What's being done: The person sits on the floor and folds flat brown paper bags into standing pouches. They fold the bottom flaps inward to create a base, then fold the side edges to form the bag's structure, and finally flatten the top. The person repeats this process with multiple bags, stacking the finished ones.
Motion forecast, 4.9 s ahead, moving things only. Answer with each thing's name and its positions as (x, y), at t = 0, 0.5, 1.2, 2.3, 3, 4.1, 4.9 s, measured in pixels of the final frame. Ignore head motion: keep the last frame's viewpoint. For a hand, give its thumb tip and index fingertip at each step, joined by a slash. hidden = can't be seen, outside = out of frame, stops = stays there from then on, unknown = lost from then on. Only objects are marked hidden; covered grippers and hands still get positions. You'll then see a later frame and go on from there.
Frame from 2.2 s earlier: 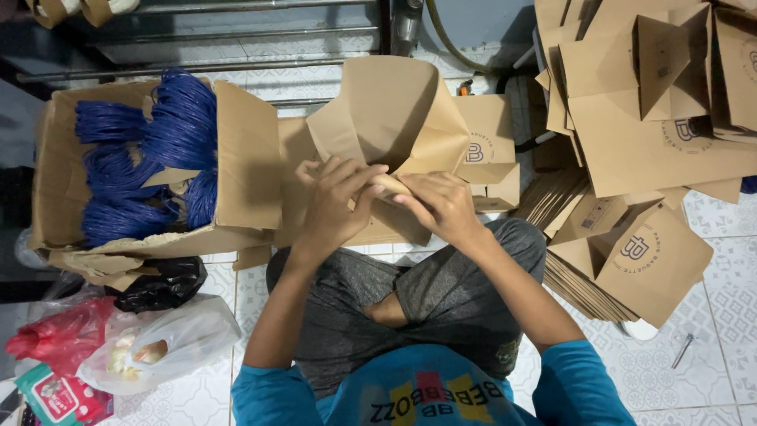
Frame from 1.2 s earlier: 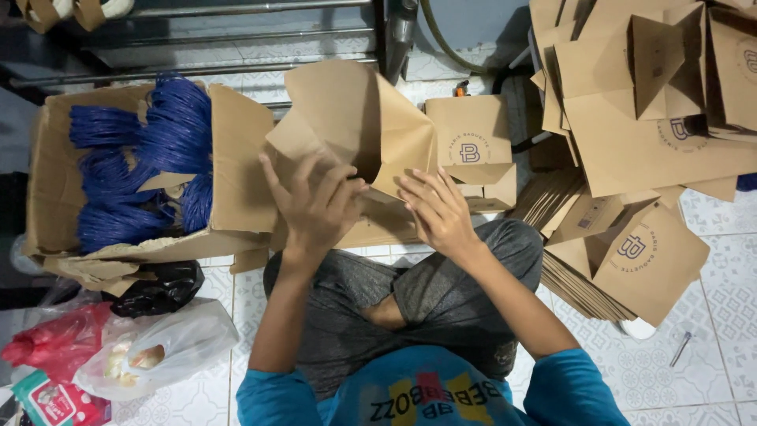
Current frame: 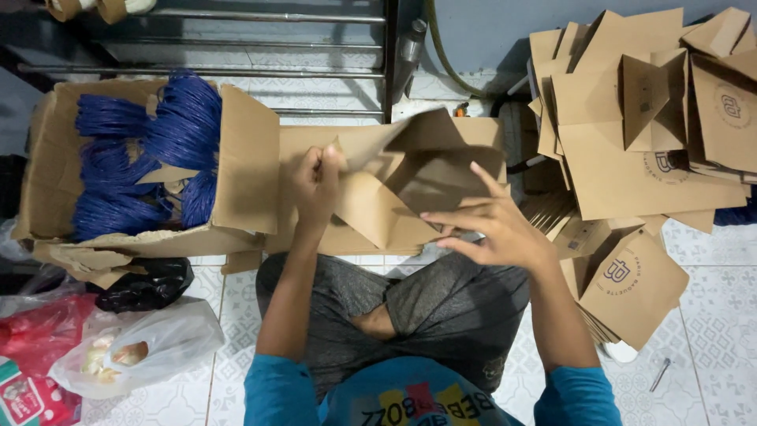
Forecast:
brown paper bag with logo: (408, 180) (419, 164) (424, 157) (442, 159) (408, 174) (397, 173) (394, 173)
left hand: (328, 151)/(330, 174) (376, 152)/(356, 123) (416, 209)/(423, 208) (439, 218)/(422, 196) (382, 208)/(368, 196) (384, 228)/(383, 198) (387, 230)/(385, 231)
right hand: (434, 243)/(425, 221) (422, 227)/(414, 223) (429, 210)/(433, 209) (424, 225)/(432, 203) (413, 221)/(403, 219) (413, 229)/(423, 206) (399, 231)/(402, 229)

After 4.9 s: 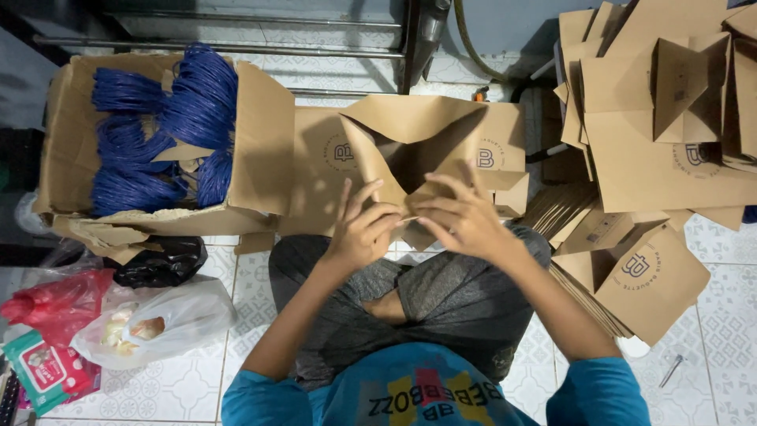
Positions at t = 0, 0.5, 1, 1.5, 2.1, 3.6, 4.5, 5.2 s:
brown paper bag with logo: (412, 160) (389, 161) (396, 159) (416, 144) (416, 142) (428, 165) (435, 207) (415, 161)
left hand: (402, 218)/(400, 218) (398, 229)/(386, 229) (367, 189)/(367, 168) (390, 203)/(398, 189) (387, 194)/(387, 199) (363, 121)/(367, 115) (414, 153)/(410, 150) (374, 116)/(373, 111)
right hand: (415, 220)/(418, 218) (457, 208)/(445, 202) (463, 183)/(459, 177) (392, 207)/(393, 192) (405, 207)/(402, 203) (456, 224)/(452, 215) (446, 144)/(433, 141) (429, 247)/(415, 220)

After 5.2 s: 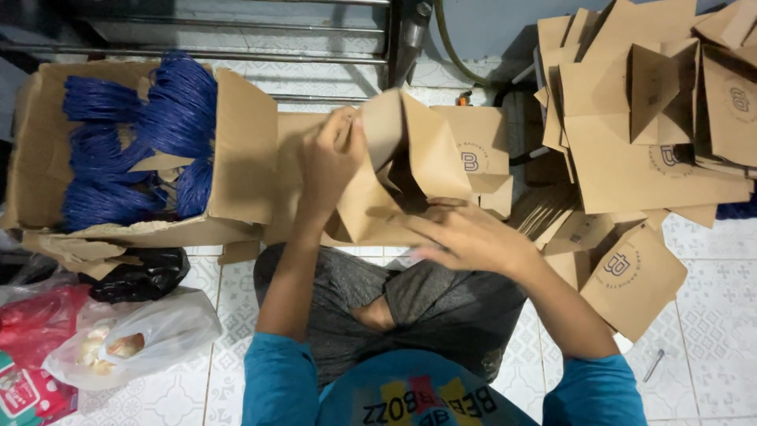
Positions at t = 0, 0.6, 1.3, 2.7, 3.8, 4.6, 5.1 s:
brown paper bag with logo: (400, 168) (414, 154) (425, 158) (442, 159) (396, 190) (402, 207) (382, 199)
left hand: (358, 123)/(357, 118) (407, 205)/(407, 182) (424, 210)/(429, 204) (424, 235)/(386, 180) (425, 245)/(405, 181) (417, 243)/(410, 184) (403, 219)/(413, 198)
right hand: (416, 254)/(401, 227) (426, 204)/(419, 186) (435, 215)/(427, 206) (484, 199)/(494, 192) (438, 195)/(433, 189) (426, 214)/(424, 210) (418, 238)/(415, 211)

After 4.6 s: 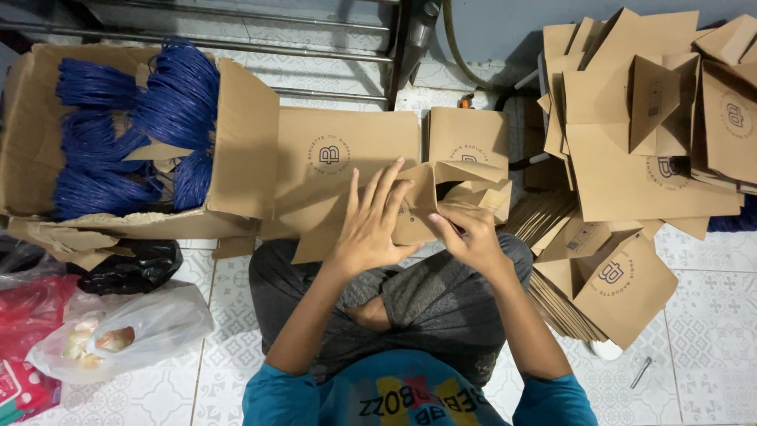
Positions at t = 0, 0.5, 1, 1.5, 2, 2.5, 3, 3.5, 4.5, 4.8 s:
brown paper bag with logo: (405, 207) (384, 198) (409, 213) (412, 213) (413, 195) (396, 181) (399, 193) (398, 196) (407, 217) (402, 210)
left hand: (418, 244)/(414, 183) (404, 218)/(415, 198) (409, 220)/(417, 212) (411, 216)/(416, 200) (384, 191)/(404, 186) (408, 195)/(420, 176) (413, 198)/(413, 180) (405, 196)/(405, 179) (426, 211)/(424, 195) (438, 207)/(437, 193)
right hand: (429, 214)/(427, 210) (419, 238)/(418, 211) (428, 221)/(427, 214) (438, 219)/(439, 202) (440, 226)/(453, 218) (434, 193)/(440, 205) (438, 202)/(438, 205) (425, 232)/(429, 217) (446, 209)/(451, 198) (449, 203)/(453, 196)

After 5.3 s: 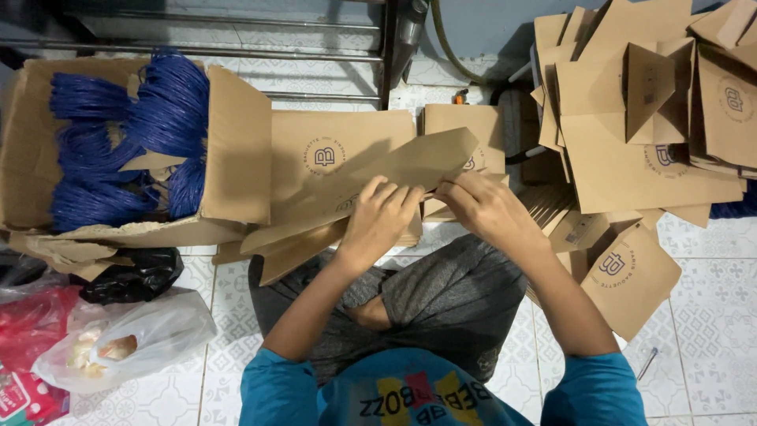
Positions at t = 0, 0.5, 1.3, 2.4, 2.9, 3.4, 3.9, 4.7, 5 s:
brown paper bag with logo: (361, 195) (364, 190) (384, 200) (379, 204) (384, 206) (386, 209) (385, 211) (377, 185) (388, 123)
left hand: (413, 205)/(417, 199) (411, 206)/(416, 200) (411, 211)/(416, 200) (378, 236)/(386, 198) (419, 243)/(412, 183) (415, 236)/(419, 185) (406, 222)/(414, 186) (405, 195)/(426, 176) (344, 185)/(307, 167)
right hand: (441, 191)/(440, 189) (439, 211)/(448, 191) (435, 214)/(433, 213) (487, 158)/(472, 164) (427, 206)/(424, 198) (430, 212)/(425, 205) (420, 234)/(432, 209) (456, 186)/(450, 180) (457, 170)/(469, 149)

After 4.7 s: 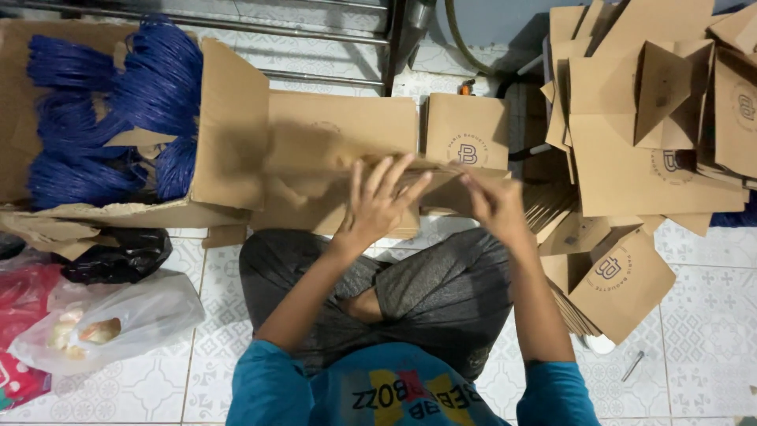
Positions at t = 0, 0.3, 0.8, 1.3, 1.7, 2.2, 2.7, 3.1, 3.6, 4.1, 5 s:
brown paper bag with logo: (378, 178) (392, 112) (366, 165) (363, 162) (366, 166) (361, 157) stops
left hand: (407, 189)/(431, 171) (343, 174)/(305, 153) (360, 209)/(366, 190) (356, 179)/(348, 156) (360, 148)/(351, 125) (357, 147)/(361, 130) (337, 217)/(342, 191) (333, 194)/(334, 187) (344, 182)/(349, 168) (360, 192)/(355, 171) (346, 176)/(345, 162)
right hand: (461, 183)/(455, 176) (462, 164)/(475, 143) (366, 202)/(359, 182) (366, 176)/(375, 151) (357, 141)/(371, 117) (360, 133)/(360, 116) (394, 218)/(379, 195) (394, 195)/(388, 185) (384, 185)/(377, 166) (360, 187)/(367, 159) (380, 172)/(375, 155)

